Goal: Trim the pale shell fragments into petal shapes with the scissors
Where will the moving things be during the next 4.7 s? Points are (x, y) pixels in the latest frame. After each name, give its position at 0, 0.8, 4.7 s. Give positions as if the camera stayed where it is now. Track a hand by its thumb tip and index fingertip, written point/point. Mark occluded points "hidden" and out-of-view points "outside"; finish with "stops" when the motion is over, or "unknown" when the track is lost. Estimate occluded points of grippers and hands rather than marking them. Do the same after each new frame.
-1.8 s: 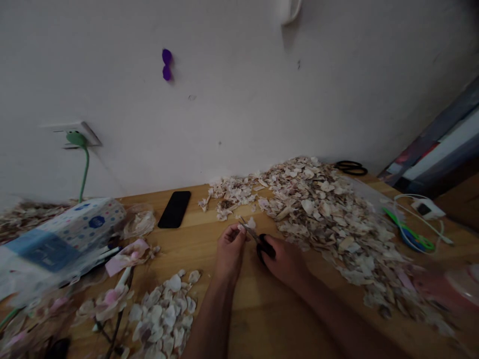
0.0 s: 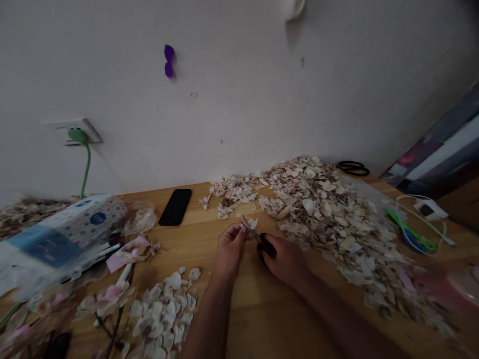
black-handled scissors: (259, 239) (260, 240) outside
black smartphone: (175, 207) (175, 207) (270, 330)
pale shell fragment: (250, 225) (250, 226) (258, 237)
left hand: (247, 228)/(247, 229) (246, 230)/(246, 230) (277, 330)/(258, 305)
right hand: (263, 248)/(262, 245) (263, 249)/(263, 246) outside/(284, 341)

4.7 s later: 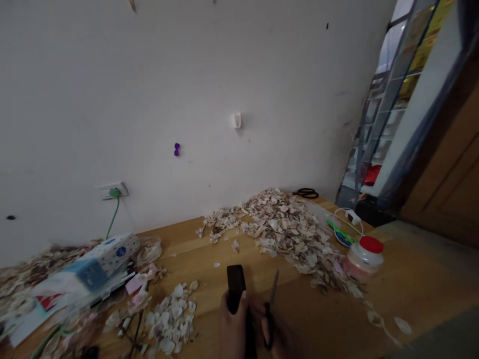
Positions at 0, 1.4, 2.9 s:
black-handled scissors: (270, 308) (287, 293) (282, 307)
black smartphone: (237, 287) (259, 307) (255, 314)
left hand: (243, 292)/(237, 289) (254, 313)/(252, 289) (238, 291)/(255, 286)
right hand: (262, 311)/(250, 303) (281, 296)/(269, 290) (273, 311)/(267, 293)

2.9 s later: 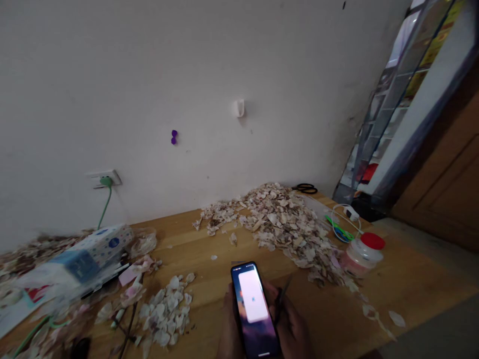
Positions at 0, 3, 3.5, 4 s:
black-handled scissors: (281, 301) hidden (264, 314) hidden
black smartphone: (254, 309) (239, 301) (238, 300) (244, 303)
left hand: (236, 284)/(254, 279) (228, 288)/(248, 282) (231, 289)/(247, 280) (233, 290)/(252, 282)

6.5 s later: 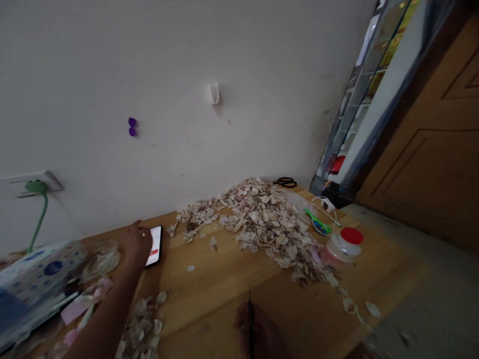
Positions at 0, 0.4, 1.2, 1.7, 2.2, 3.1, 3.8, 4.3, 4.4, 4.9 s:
black-handled scissors: (251, 314) (250, 321) (231, 282) stops
pale shell fragment: (213, 243) (215, 242) (207, 262) (205, 262) (208, 266) (212, 263) (214, 265) stops
right hand: (244, 317)/(238, 319) (238, 329)/(237, 320) (228, 292)/(230, 290) (227, 299)/(230, 293) (227, 296)/(230, 295) (229, 295)/(230, 295) (230, 294)/(230, 291) stops

